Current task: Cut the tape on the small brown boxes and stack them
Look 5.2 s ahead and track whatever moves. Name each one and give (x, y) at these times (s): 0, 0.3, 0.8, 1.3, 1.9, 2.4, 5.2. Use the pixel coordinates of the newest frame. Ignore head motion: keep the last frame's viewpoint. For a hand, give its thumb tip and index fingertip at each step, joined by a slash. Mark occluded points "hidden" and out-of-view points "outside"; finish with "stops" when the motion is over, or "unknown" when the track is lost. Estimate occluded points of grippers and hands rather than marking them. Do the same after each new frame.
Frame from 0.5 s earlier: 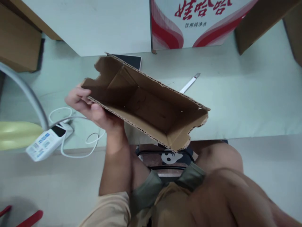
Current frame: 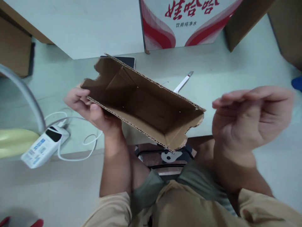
small brown cardboard box: hidden (152, 107) (168, 102) (163, 104) (159, 104) (142, 77) (153, 90)
white utility knife: (184, 83) (184, 83) (184, 83) (184, 83) (184, 83) (184, 83) (184, 139)
right hand: (254, 96)/(242, 104) (200, 119)/(215, 93) (210, 92)/(216, 84) (213, 113)/(190, 105) (216, 84)/(210, 93) (180, 109)/(175, 101) (187, 164)/(186, 175)

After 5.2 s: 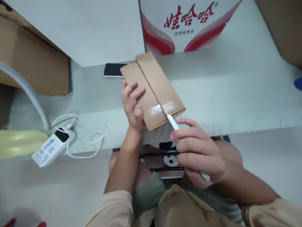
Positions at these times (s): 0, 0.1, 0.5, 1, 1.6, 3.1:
small brown cardboard box: (152, 92) (152, 92) (152, 93) (151, 92) (141, 88) (168, 89)
white utility knife: (182, 137) (179, 138) (181, 138) (221, 117) (197, 97) hidden
left hand: (138, 106)/(144, 91) (138, 106)/(145, 91) (138, 106)/(145, 91) (136, 107)/(142, 91) (119, 102)/(121, 92) (129, 96)/(130, 98)
right hand: (184, 161)/(183, 172) (180, 159)/(179, 168) (180, 157)/(180, 170) (187, 141)/(186, 138) (171, 117)/(168, 113) (214, 95)/(207, 90)

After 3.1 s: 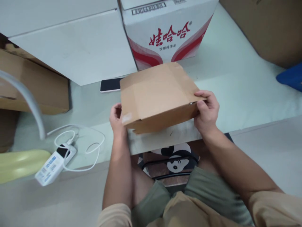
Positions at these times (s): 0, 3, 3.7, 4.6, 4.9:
small brown cardboard box: (159, 98) (215, 35) stops
small brown cardboard box: (38, 85) (38, 85) (38, 85) (148, 102) (154, 104)
left hand: (124, 108)/(125, 110) (95, 115)/(103, 116) (80, 123)/(81, 125) (52, 132)/(61, 122) (66, 126)/(81, 113)
right hand: (197, 101)/(192, 96) (214, 50)/(218, 39) (16, 107)/outside (158, 117)/(153, 118) (174, 116)/(169, 96)

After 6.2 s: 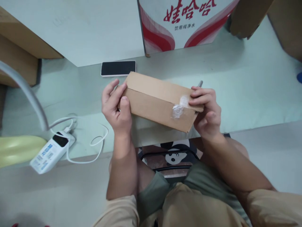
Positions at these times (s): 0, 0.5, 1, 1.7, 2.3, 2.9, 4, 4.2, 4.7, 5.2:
small brown cardboard box: (161, 102) (156, 102) (149, 74) (171, 85) (160, 91) (160, 90) (165, 89) (165, 89) (162, 88) (159, 89)
white utility knife: (200, 85) (200, 85) (200, 85) (200, 85) (200, 85) (196, 95) (192, 126) (191, 139) (189, 139) (215, 107)
left hand: (125, 99)/(125, 84) (114, 98)/(119, 87) unknown
right hand: (210, 113)/(187, 105) (206, 96)/(205, 84) (200, 110)/(193, 83) (190, 113)/(182, 94) (179, 118)/(170, 102) (187, 104)/(188, 105) unknown

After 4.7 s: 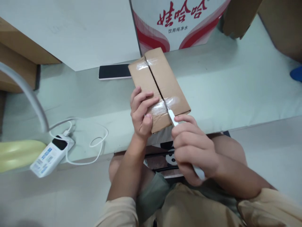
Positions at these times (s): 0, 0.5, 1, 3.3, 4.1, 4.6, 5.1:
small brown cardboard box: (159, 90) (158, 89) (146, 83) (176, 101) (126, 86) stops
white utility knife: (182, 137) (208, 106) (201, 99) hidden (186, 110) stops
black-screened phone in a pale case: (116, 72) (116, 72) (116, 72) (116, 72) (116, 72) (106, 76) (113, 77)
left hand: (150, 115)/(160, 100) (146, 115)/(155, 101) (124, 104)/(130, 98) unknown
right hand: (182, 159)/(183, 169) (194, 106)/(194, 106) (178, 106)/(177, 104) (226, 95)/(211, 97) (249, 76)/(252, 78) (114, 84)/(114, 70) (115, 84)/(119, 71)

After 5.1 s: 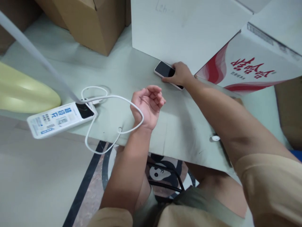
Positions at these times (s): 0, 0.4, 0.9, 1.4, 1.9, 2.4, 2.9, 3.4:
small brown cardboard box: (94, 25) (94, 25) (94, 25) (95, 3) (110, 13) (201, 117) (197, 117) (186, 120)
left hand: (141, 84)/(156, 90) (139, 83)/(156, 89) (135, 84)/(150, 89) (119, 88)/(127, 88) (99, 91)/(107, 91) (154, 91)/(162, 89) (185, 101)/(163, 107) (183, 100)/(188, 92)
right hand: (162, 81)/(170, 72) (162, 81)/(169, 72) (157, 75)/(161, 61) (95, 5)/outside (129, 31)/(127, 21) (253, 134)/(240, 128) (233, 134)/(256, 126) (258, 152)/(238, 139)

